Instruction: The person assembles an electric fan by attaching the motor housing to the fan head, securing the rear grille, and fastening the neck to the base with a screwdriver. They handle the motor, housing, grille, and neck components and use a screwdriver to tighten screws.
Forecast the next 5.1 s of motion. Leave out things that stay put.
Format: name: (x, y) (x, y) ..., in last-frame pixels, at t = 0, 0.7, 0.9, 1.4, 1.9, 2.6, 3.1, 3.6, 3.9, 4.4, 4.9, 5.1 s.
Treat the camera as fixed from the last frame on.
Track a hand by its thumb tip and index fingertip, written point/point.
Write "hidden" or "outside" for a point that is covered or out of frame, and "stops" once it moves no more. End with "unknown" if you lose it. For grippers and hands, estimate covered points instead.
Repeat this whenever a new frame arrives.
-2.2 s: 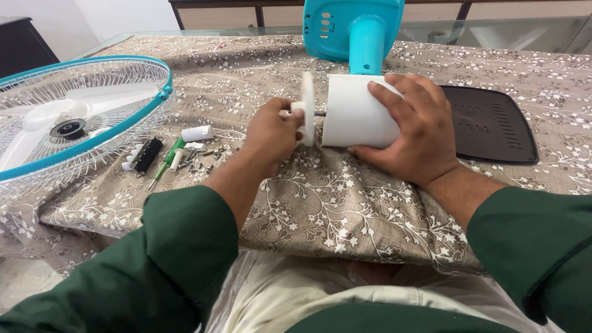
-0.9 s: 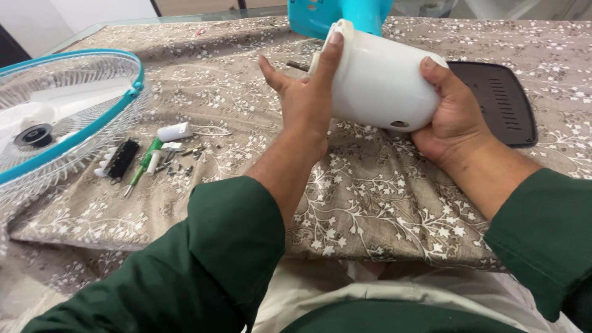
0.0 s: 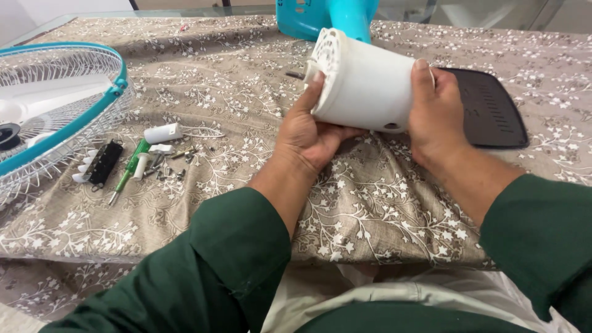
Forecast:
white motor housing: (375, 88) (359, 94) (358, 95) (356, 92) (359, 96) (359, 101) (361, 98) (361, 102) (362, 99) (365, 99) (366, 104) (368, 104)
white perforated round motor cover: (322, 72) (367, 39) (366, 40) (365, 38) (368, 43) (370, 52) (374, 44) (376, 51) (378, 44) (386, 48) (391, 52) (395, 52)
left hand: (317, 76)/(337, 73) (361, 40)/(367, 32) (355, 38)/(362, 25) (337, 26)/(346, 34) (343, 11)/(340, 30) (356, 11)/(367, 50) (361, 11)/(366, 52) (362, 12)/(369, 48) (355, 19)/(368, 33) (364, 20)/(376, 39) (371, 15)/(383, 33) (379, 20)/(388, 36)
right hand: (423, 60)/(417, 64) (404, 42)/(361, 54) (398, 49)/(371, 50) (379, 8)/(351, 21) (380, 23)/(368, 7) (380, 22)/(369, 14) (393, 8)/(368, 20) (381, 16)/(359, 29) (392, 14)/(376, 9) (367, 11)/(362, 35) (370, 17)/(372, 27) (372, 12)/(370, 22)

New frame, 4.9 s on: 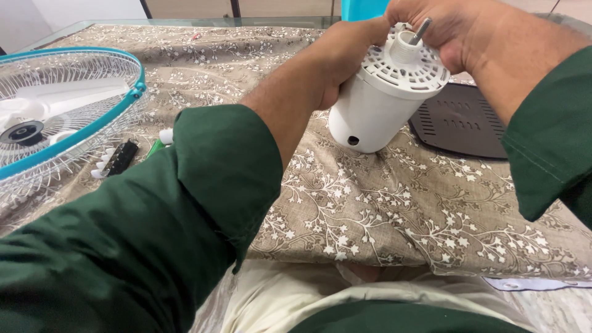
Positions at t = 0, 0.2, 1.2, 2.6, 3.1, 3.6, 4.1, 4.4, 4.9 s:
white motor housing: (379, 109) (381, 109) (373, 97) stops
white perforated round motor cover: (404, 61) (408, 61) (386, 44) (396, 44) (395, 42) (390, 45) (387, 51) (389, 46) (386, 46)
left hand: (389, 27)/(397, 43) (396, 31)/(403, 47) (363, 36)/(379, 45) (365, 67)/(359, 39) (367, 64)/(364, 43) (369, 41)/(384, 47) (365, 47)/(379, 54) (349, 26)/(382, 41) (343, 32)/(365, 46)
right hand: (384, 29)/(385, 38) (387, 24)/(385, 33) (405, 23)/(375, 31) (385, 71)/(416, 38) (391, 57)/(418, 35) (441, 46)/(426, 30) (424, 49)/(393, 45) (433, 34)/(393, 38) (426, 41)/(393, 42)

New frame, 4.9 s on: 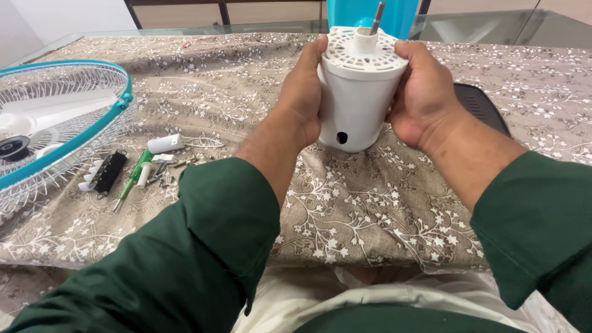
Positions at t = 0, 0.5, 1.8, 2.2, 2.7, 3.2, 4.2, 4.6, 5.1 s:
white motor housing: (358, 102) (355, 98) (338, 89) (329, 90) (338, 99) (326, 91) (311, 99) (306, 98) (306, 97)
white perforated round motor cover: (364, 51) (358, 50) (329, 41) (303, 51) (290, 80) (288, 60) (262, 77) (254, 78) (251, 78)
left hand: (321, 39)/(346, 51) (325, 43)/(360, 57) (368, 100)/(310, 86) (358, 82)/(326, 102) (351, 76)/(331, 109) (339, 71)/(320, 103) (303, 92)/(313, 112) (293, 91)/(311, 111) (293, 90)/(310, 110)
right hand: (402, 45)/(372, 46) (402, 61)/(362, 68) (450, 57)/(381, 82) (439, 63)/(377, 87) (442, 59)/(368, 86) (431, 68)/(383, 90) (393, 74)/(381, 99) (401, 55)/(368, 97) (359, 70)/(348, 92)

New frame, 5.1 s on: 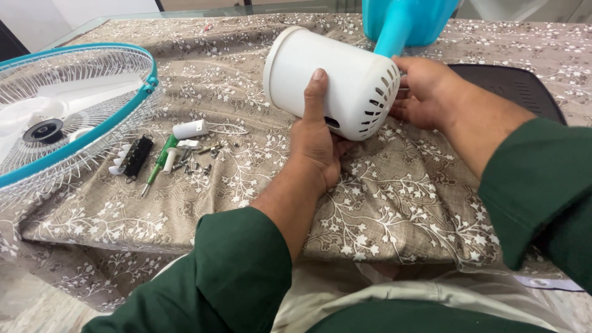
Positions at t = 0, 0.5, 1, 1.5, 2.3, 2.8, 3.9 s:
white motor housing: (333, 83) (332, 85) (331, 88) (330, 87) (333, 83) (333, 91) (332, 99)
white perforated round motor cover: (276, 63) (277, 64) (277, 67) (274, 66) (275, 65) (277, 76) (277, 83)
black slotted base plate: (504, 94) (535, 106) outside hidden hidden (587, 106) (587, 106)
left hand: (320, 75)/(335, 98) (322, 76)/(334, 99) (320, 77)/(332, 100) (320, 78)/(332, 101) (324, 76)/(337, 102) (319, 79)/(333, 102) (344, 122)/(338, 139)
right hand: (391, 54)/(376, 78) (454, 112)/(462, 90) (555, 129)/(581, 116) (433, 48)/(429, 58) (458, 83)/(463, 76) (465, 95)/(470, 95) (456, 81)/(461, 80)

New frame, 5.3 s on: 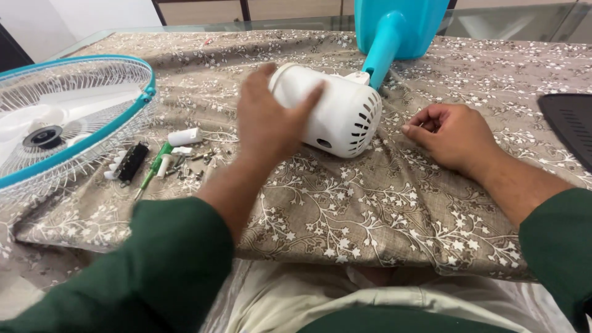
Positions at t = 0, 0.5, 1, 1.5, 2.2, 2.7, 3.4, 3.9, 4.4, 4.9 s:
white motor housing: (327, 109) (327, 108) (333, 109) (329, 108) (334, 109) (337, 108) (346, 109) (347, 106) (347, 108) (350, 115)
white perforated round motor cover: (279, 81) (277, 83) (280, 86) (276, 87) (282, 84) (292, 75) (306, 71) (306, 66) (306, 69) (314, 71)
turquoise fan stand with neck: (394, 24) (394, 24) (388, 33) (391, 33) (428, 24) (478, 37) (485, 26) (484, 30) (468, 31) (516, 61)
left hand: (317, 92)/(268, 68) (356, 121)/(267, 80) (302, 90)/(271, 100) (329, 97)/(262, 105) (329, 99)/(277, 101) (326, 101)/(290, 89) (332, 111)/(300, 85) (334, 109)/(301, 83) (332, 108)/(301, 83) (320, 90)/(284, 75)
right hand: (406, 133)/(415, 131) (410, 118)/(412, 127) (384, 58)/(385, 78) (374, 57)/(375, 75) (405, 45)/(399, 66) (442, 38)/(429, 46) (456, 27)/(440, 30) (454, 39)/(435, 47) (430, 50)/(414, 57) (439, 71)/(440, 75)

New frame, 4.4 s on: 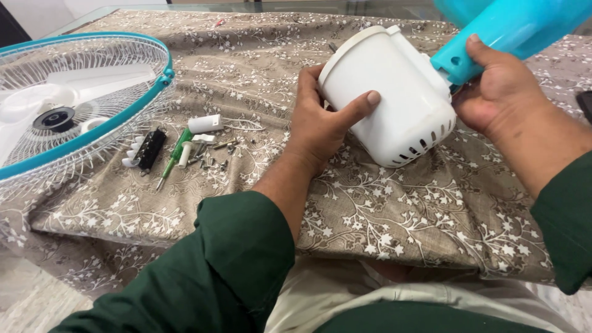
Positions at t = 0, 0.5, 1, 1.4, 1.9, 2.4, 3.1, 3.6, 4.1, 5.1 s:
white motor housing: (388, 97) (381, 105) (373, 101) (361, 99) (345, 92) (350, 90) (347, 88) (343, 89) stops
white perforated round motor cover: (347, 52) (345, 56) (339, 57) (336, 52) (346, 40) (346, 39) (342, 38) (340, 40) stops
turquoise fan stand with neck: (518, 19) (572, 53) (581, 57) (581, 54) outside (566, 67) (550, 73) (587, 69) outside outside
left hand: (375, 97)/(333, 68) (357, 77)/(312, 60) (440, 139)/(343, 68) (415, 144)/(371, 69) (371, 134)/(345, 64) (377, 131)/(350, 63) (370, 128)/(347, 61) (373, 129)/(339, 61) (365, 176)/(313, 90) (173, 172)/(164, 168)
right hand: (472, 38)/(450, 46) (480, 61)/(478, 65) (481, 66)/(451, 71) (469, 66)/(433, 74) (452, 76)/(429, 79) (438, 84)/(419, 86) (435, 86)/(420, 88) (449, 94)/(457, 98) (458, 99)/(569, 81) (270, 209)/(260, 192)

